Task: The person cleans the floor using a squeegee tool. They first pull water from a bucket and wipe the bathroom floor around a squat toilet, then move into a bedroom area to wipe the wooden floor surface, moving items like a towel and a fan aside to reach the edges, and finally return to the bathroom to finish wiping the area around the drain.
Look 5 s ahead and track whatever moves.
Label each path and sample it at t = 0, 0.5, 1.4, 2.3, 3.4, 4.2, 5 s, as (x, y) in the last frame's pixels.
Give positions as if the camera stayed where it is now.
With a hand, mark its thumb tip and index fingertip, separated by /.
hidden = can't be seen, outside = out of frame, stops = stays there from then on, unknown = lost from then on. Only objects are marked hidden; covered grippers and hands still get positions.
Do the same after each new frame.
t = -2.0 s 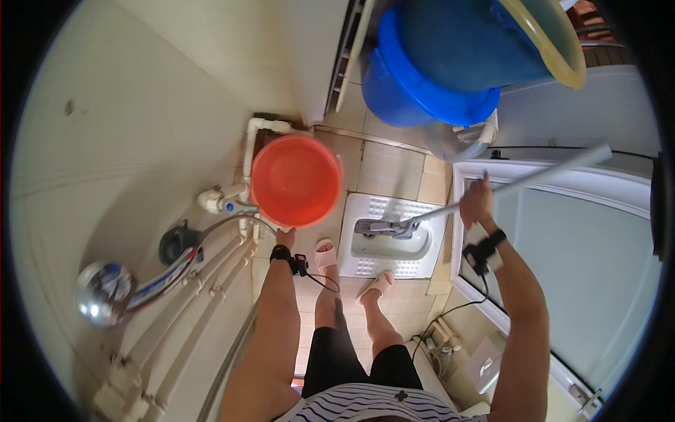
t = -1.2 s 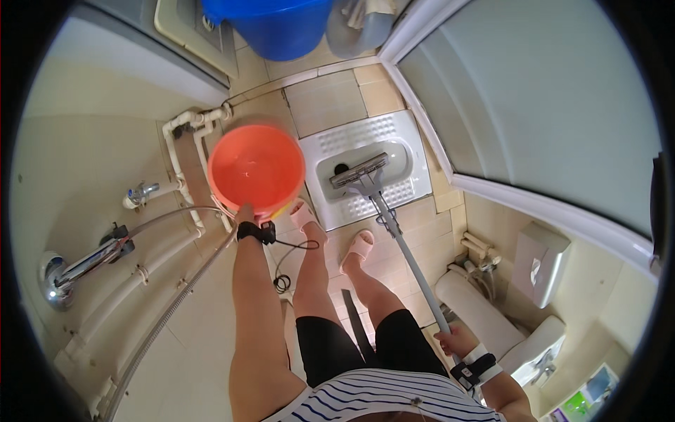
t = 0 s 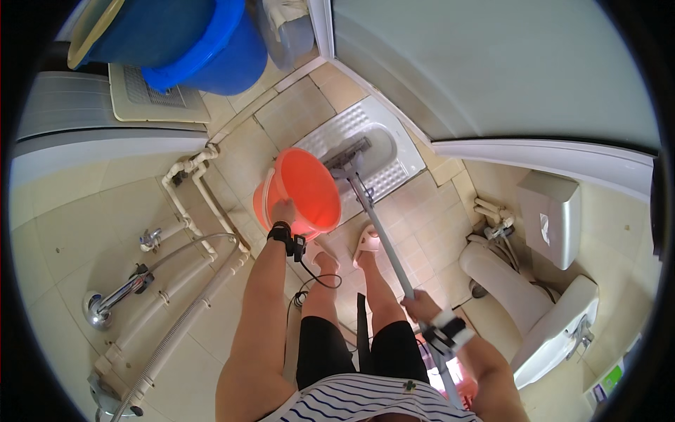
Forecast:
orange plastic bucket: (298, 194) (294, 189) (298, 185) (254, 174) (220, 190) stops
grey long-handled squeegee mop: (387, 248) (385, 249) (383, 255) (367, 212) (379, 232) (370, 255) (452, 312)
left hand: (291, 196)/(290, 205) (296, 174)/(292, 179) (303, 170)/(300, 173) (255, 205)/(257, 204) (148, 217)/(150, 211) (279, 352)/(283, 338) (465, 360)/(482, 339)
right hand: (404, 300)/(408, 307) (398, 307)/(402, 309) (396, 317)/(399, 319) (411, 280)/(411, 283) (407, 273)/(410, 274) (391, 283)/(395, 245) (489, 276)/(469, 254)

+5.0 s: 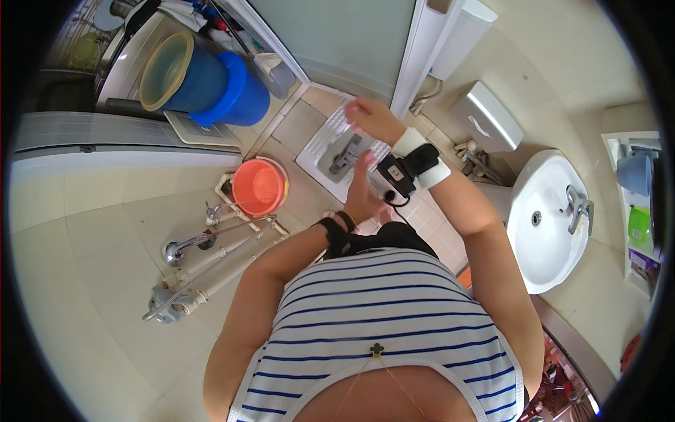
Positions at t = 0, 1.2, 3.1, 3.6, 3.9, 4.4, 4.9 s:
grey long-handled squeegee mop: (353, 148) (263, 173) (249, 224) (288, 182) (241, 241) (298, 196) (365, 221)
right hand: (346, 117)/(346, 118) (363, 157)/(352, 169) (348, 142)/(343, 149) (362, 161)/(356, 167) (364, 140)/(358, 146) (350, 161)/(348, 164) (358, 219)/(369, 183)

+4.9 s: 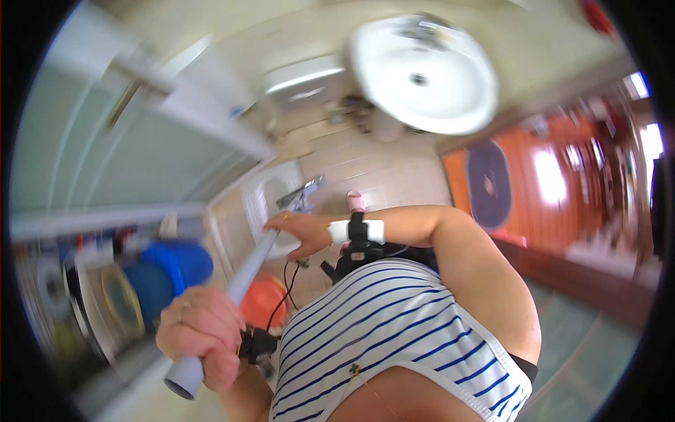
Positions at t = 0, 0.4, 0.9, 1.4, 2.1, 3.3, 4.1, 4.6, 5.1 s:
grey long-handled squeegee mop: (258, 256) (494, 212) (583, 208) (603, 161) (575, 105) (514, 8) outside outside outside
left hand: (237, 359)/(223, 351) (560, 267)/(539, 254) (605, 232)/(608, 223) (633, 189)/(631, 178) (598, 101)/(598, 100) outside outside outside outside
right hand: (296, 251)/(274, 223) (446, 207)/(450, 206) (559, 199)/(559, 204) (583, 176)/(583, 178) (554, 111)/(554, 110) (489, 23)/(491, 24) outside outside/(489, 1) outside

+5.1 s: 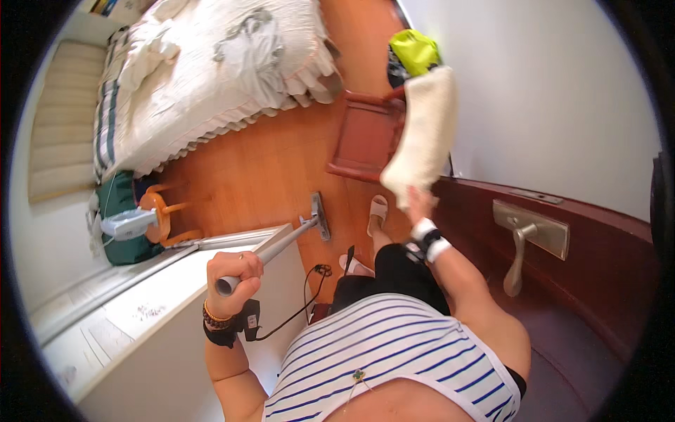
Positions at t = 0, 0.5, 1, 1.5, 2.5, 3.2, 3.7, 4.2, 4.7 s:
grey long-handled squeegee mop: (283, 244) (332, 217) (384, 157) (371, 153) (374, 147) (346, 209) (268, 223) (232, 189) (237, 160)
red-brown wooden chair: (378, 135) (331, 108) (331, 108) (331, 108) (331, 108) (331, 108) (331, 108) (343, 110) (390, 113)
cream towel: (425, 132) (362, 121) (362, 121) (362, 121) (362, 121) (362, 121) (362, 121) (375, 116) (436, 93)
left hand: (256, 283)/(240, 286) (302, 291)/(279, 292) (352, 202)/(334, 211) (358, 181)/(347, 172) (333, 194)/(330, 191) (290, 269)/(280, 266) (205, 275)/(201, 275) (159, 208)/(163, 222) (169, 169)/(170, 185)
right hand: (409, 186)/(411, 189) (340, 196)/(345, 182) (382, 153)/(387, 152) (358, 161)/(367, 162) (377, 151)/(381, 148) (341, 205)/(347, 204) (312, 206)/(312, 196) (380, 110)/(393, 114) (448, 98)/(460, 97)

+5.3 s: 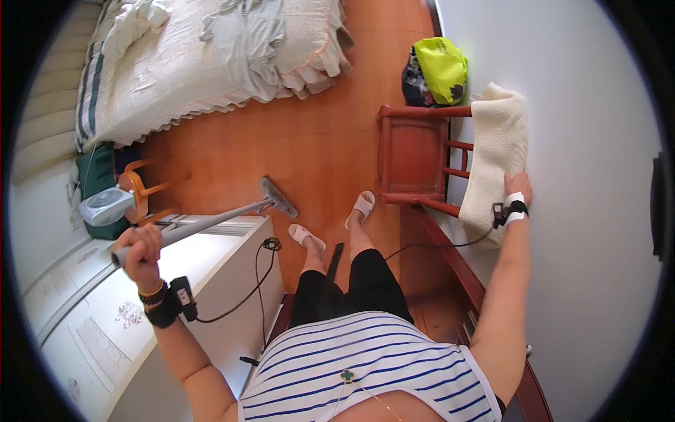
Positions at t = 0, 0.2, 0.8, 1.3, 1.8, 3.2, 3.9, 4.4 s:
grey long-handled squeegee mop: (209, 222) (211, 228) (231, 185) (156, 201) (148, 207) (111, 190) (73, 176) (77, 182)
red-brown wooden chair: (430, 156) (430, 158) (408, 144) (408, 144) (408, 144) hidden hidden hidden
left hand: (138, 237)/(143, 252) (151, 240)/(155, 256) (161, 268)/(162, 269) (107, 247)/(104, 248) (98, 248)/(99, 252) (73, 209)/(70, 213) (48, 186)/(47, 192) (54, 177)/(53, 180)
right hand: (510, 177)/(521, 181) (513, 185)/(522, 187) (264, 154)/(274, 152) (192, 196)/(194, 192) (189, 192)/(192, 188) (147, 186)/(146, 182) (97, 171)/(97, 165) (100, 182)/(98, 182)

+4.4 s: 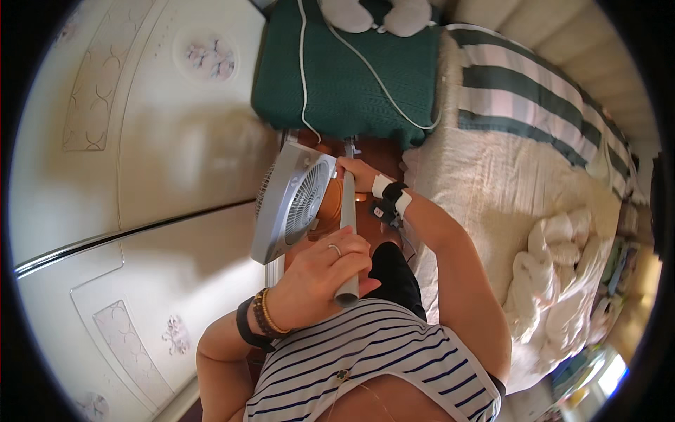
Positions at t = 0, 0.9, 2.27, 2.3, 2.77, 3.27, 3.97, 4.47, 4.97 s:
grey long-handled squeegee mop: (348, 200) (377, 223) (370, 180) (366, 167) (314, 110) (300, 96) (346, 221) (321, 304) (305, 314)
white fan power cord with plug: (303, 74) (303, 74) (303, 74) (303, 74) (298, 32) (286, 41) (279, 83) hidden hidden
left hand: (371, 288)/(368, 269) (379, 313)/(384, 291) (331, 230)/(330, 232) (329, 215)/(329, 217) (287, 145)/(295, 155) (261, 132)/(275, 146) (314, 270)/(312, 272) (289, 366)/(285, 364) (296, 385)/(292, 386)
right hand: (340, 185)/(342, 174) (368, 207)/(376, 201) (383, 129)/(374, 113) (385, 105)/(377, 90) outside (294, 14)/(299, 17) (365, 210)/(359, 203) (337, 274)/(340, 272) (316, 289)/(314, 285)

